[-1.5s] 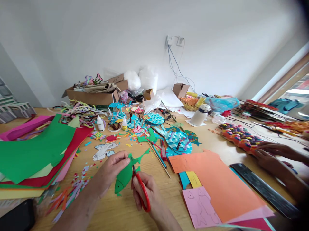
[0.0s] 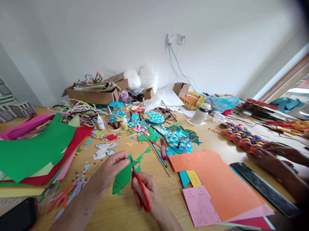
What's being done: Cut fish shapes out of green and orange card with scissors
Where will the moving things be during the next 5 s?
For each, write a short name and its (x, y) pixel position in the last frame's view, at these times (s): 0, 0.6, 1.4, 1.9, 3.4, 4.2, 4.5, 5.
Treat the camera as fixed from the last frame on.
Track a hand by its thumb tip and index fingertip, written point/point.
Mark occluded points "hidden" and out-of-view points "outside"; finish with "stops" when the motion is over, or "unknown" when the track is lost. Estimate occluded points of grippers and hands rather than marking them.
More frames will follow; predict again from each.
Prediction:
red-handled scissors: (140, 187) (140, 188) (139, 189) (139, 190) (139, 193) (142, 169) (133, 163) (136, 158)
green card fish: (123, 176) (121, 177) (117, 180) (114, 182) hidden (115, 167) (120, 161) (122, 163)
green card offcut: hidden hidden hidden (136, 171) hidden (126, 173) stops
left hand: (131, 160)/(127, 165) (130, 160)/(128, 165) (129, 162)/(123, 169) (128, 165)/(125, 171) unknown
right hand: (133, 177)/(134, 192) (131, 176)/(135, 191) (130, 179)/(135, 193) (128, 182)/(133, 195) (130, 186)/(137, 201) (133, 170)/(137, 172) (120, 170)/(129, 163) (130, 162)/(134, 158)

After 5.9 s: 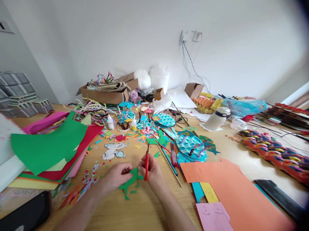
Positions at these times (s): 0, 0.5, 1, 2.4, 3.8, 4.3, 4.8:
red-handled scissors: (147, 163) (146, 164) (146, 163) (160, 159) (162, 162) (200, 186) (227, 215)
green card fish: (130, 178) (115, 164) hidden hidden hidden hidden hidden
left hand: (132, 176)/(129, 177) (118, 158)/(113, 163) unknown
right hand: (136, 167)/(143, 162) (135, 168)/(142, 164) (135, 168)/(141, 164) (158, 162)/(158, 160) (159, 161)/(159, 159) (199, 189)/(196, 183) (231, 222)/(228, 214)

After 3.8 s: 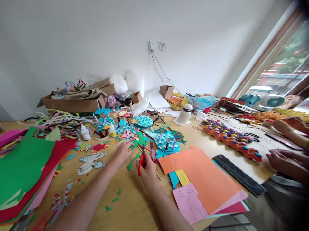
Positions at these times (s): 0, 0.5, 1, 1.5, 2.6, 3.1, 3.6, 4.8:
red-handled scissors: (141, 161) (173, 174) (196, 191) (202, 187) (201, 189) (218, 221) (190, 226) (163, 212)
large orange card sheet: (203, 176) (203, 176) (203, 176) (203, 176) (208, 174) (211, 181) (182, 189) outside
left hand: (132, 150)/(135, 148) (146, 172)/(149, 173) (175, 198)/(177, 191) (167, 185)/(169, 180) (172, 160)/(169, 158) (187, 168)/(185, 163) (145, 176)/(146, 168) (102, 178)/(128, 181)
right hand: (139, 161)/(139, 160) (173, 177)/(170, 172) (199, 196)/(197, 191) (205, 194)/(202, 189) (202, 192)/(200, 192) (217, 207)/(203, 219) (190, 223)/outside outside/(155, 224)

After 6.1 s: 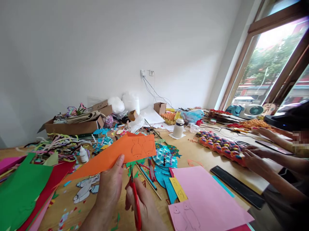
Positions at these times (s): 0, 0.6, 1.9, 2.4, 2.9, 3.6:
red-handled scissors: (136, 198) (133, 189) (137, 187) (138, 188) (140, 189) (140, 189)
large orange card sheet: (111, 157) (112, 160) (114, 165) (116, 167) (115, 173) (116, 178)
small orange card piece with fish drawings: (143, 146) (145, 150) (148, 158) (147, 160) (148, 158) (145, 168)
left hand: (124, 153)/(118, 147) (125, 157)/(122, 153) (130, 164)/(126, 161) (132, 168)/(128, 164) (135, 174)/(132, 176) (136, 180)/(133, 180)
right hand: (127, 184)/(128, 197) (127, 175)/(128, 189) (131, 173)/(130, 189) (133, 173)/(127, 188) (135, 174)/(132, 190) (136, 177)/(132, 192)

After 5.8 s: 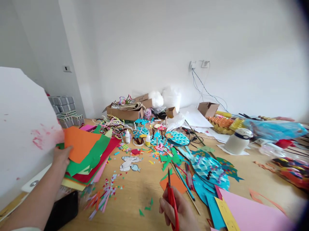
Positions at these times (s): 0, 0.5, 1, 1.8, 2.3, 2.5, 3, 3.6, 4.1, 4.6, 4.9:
red-handled scissors: (171, 199) (198, 197) (234, 211) outside outside outside outside outside outside (229, 229) (225, 230)
large orange card sheet: hidden (78, 141) (97, 143) stops
pink card sheet with fish drawings: (253, 215) (253, 215) (253, 215) (253, 215) (253, 215) (253, 215) (253, 215) outside outside outside outside
right hand: (158, 195)/(164, 202) (185, 193)/(191, 196) (236, 220)/(231, 212) outside outside outside outside outside outside (224, 227)/outside (220, 225)/outside

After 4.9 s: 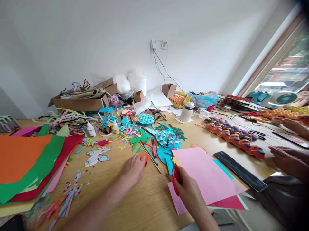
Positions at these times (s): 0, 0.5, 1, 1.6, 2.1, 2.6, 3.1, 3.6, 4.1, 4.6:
red-handled scissors: (175, 176) (158, 164) (144, 146) (138, 140) (133, 145) (121, 163) (116, 169) stops
small orange card piece with fish drawings: (143, 157) (133, 148) (120, 144) (109, 143) (108, 141) (89, 137) (95, 139) (98, 140) stops
left hand: (140, 165)/(145, 162) (130, 150)/(132, 146) (123, 151)/(126, 145) (113, 149)/(113, 146) (112, 149)/(113, 145) (101, 145)/(99, 144) (106, 146)/(104, 145) (108, 148)/(107, 147) stops
right hand: (171, 174)/(174, 178) (149, 165)/(152, 164) (134, 151)/(140, 146) (131, 142)/(134, 141) (122, 149)/(128, 145) (115, 159)/(119, 166) (109, 164)/(114, 173) stops

